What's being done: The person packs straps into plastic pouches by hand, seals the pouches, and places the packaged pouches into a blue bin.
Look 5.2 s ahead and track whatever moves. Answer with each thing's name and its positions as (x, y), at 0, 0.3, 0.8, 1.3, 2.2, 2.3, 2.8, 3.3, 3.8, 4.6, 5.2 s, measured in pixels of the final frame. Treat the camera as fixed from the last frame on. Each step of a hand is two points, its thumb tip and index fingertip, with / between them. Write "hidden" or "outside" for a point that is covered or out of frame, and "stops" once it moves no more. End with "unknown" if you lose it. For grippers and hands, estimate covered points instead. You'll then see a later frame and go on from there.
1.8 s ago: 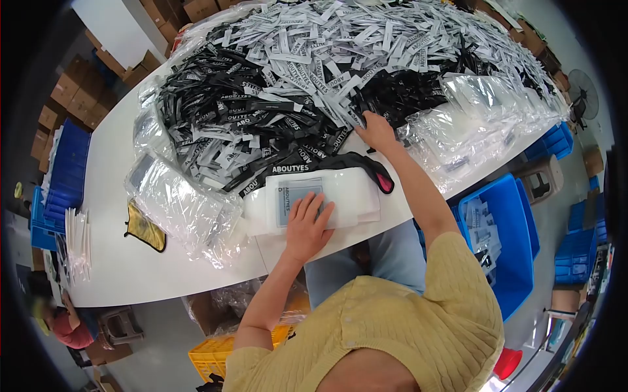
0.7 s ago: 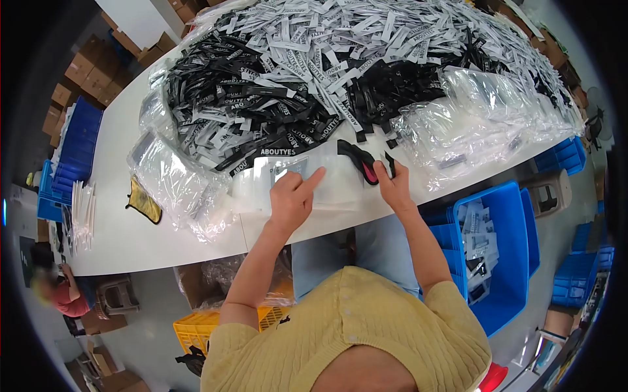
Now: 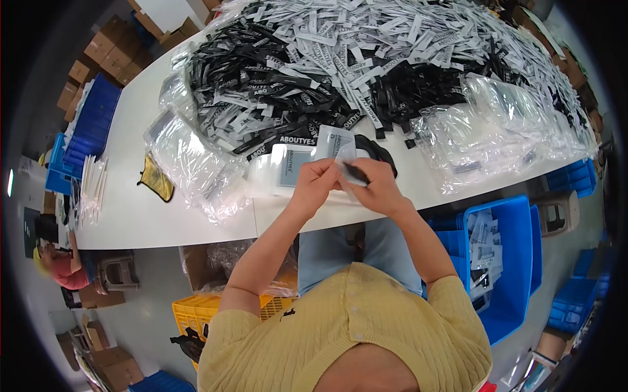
clear plastic pouch with grey label: (336, 149) (347, 131) (308, 101) (292, 105) (319, 132) (316, 142) (315, 186) (313, 200) (326, 208) hidden hidden
black and white printed straps: (355, 172) (345, 174) (365, 147) (335, 155) (324, 143) (315, 149) (302, 191) (316, 208) (329, 208) hidden hidden
left hand: (342, 170)/(349, 168) (337, 161)/(341, 156) (321, 145)/(342, 117) (314, 154)/(320, 118) (335, 173)/(348, 139) (343, 180)/(360, 147) (324, 171)/(333, 156) (335, 168)/(322, 176) (334, 173)/(339, 170) (334, 195)/(339, 171) (333, 196)/(332, 175)
right hand: (348, 182)/(347, 166) (348, 180)/(350, 167) (348, 158)/(360, 145) (335, 160)/(335, 162) (341, 170)/(338, 173) (344, 167)/(342, 169) (341, 182)/(334, 175) (340, 177)/(338, 179) (342, 180)/(347, 177) (393, 139)/(392, 134) (381, 95)/(390, 87)

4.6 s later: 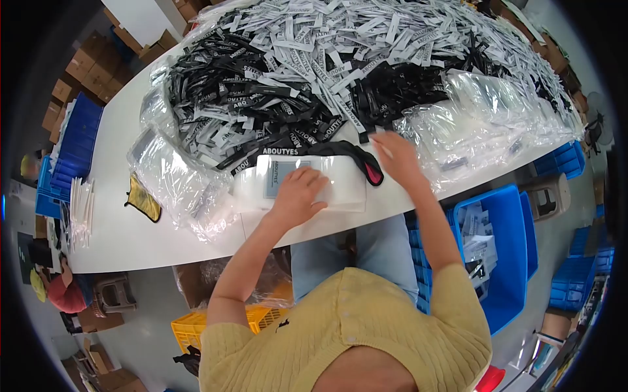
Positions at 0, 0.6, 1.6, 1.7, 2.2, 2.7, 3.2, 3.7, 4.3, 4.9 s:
clear plastic pouch with grey label: (314, 182) (314, 182) (313, 178) (310, 178) (325, 176) (354, 155) (312, 149) (330, 138) (312, 169) (338, 222)
black and white printed straps: hidden (363, 89) (370, 167) (358, 163) (362, 186) (366, 202) (376, 203) (349, 195) (316, 186) (335, 239)
left hand: (322, 205)/(325, 180) (320, 206)/(318, 185) (304, 183)/(306, 169) (318, 194)/(329, 183) (343, 199)/(349, 186) (338, 190)/(344, 175) (349, 197)/(358, 161) (367, 196)/(373, 161) (365, 224)/(382, 193) (349, 223)/(357, 205)
right hand: (377, 144)/(376, 138) (362, 98)/(370, 89) (351, 169)/(355, 171) (343, 169)/(343, 178) (348, 195)/(351, 189) (357, 210)/(359, 201) (368, 212)/(369, 196) (362, 176)/(356, 180) (356, 199)/(353, 199) (366, 220)/(360, 208)

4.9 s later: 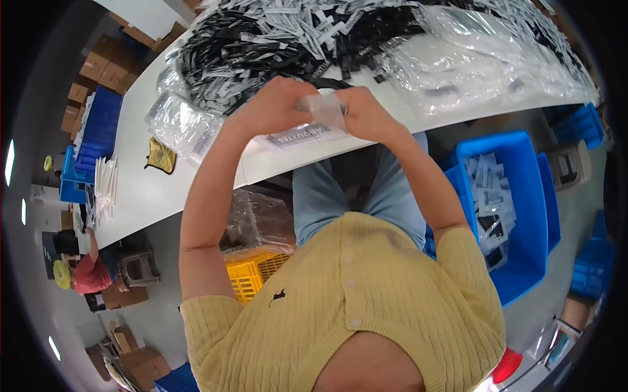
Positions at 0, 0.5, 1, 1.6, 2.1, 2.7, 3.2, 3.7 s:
clear plastic pouch with grey label: (306, 125) (321, 150) (348, 152) hidden hidden hidden hidden hidden
black and white printed straps: (298, 134) (326, 155) (354, 150) hidden hidden hidden hidden hidden
black and white printed straps: hidden hidden hidden hidden hidden (248, 36) (287, 22) (372, 41)
left hand: (307, 115)/(315, 102) (330, 107)/(327, 117) (351, 126)/(350, 124) (289, 122)/(287, 113) unknown
right hand: (326, 114)/(322, 108) (338, 120)/(345, 123) (363, 130)/(367, 129) (480, 139)/(483, 130) unknown

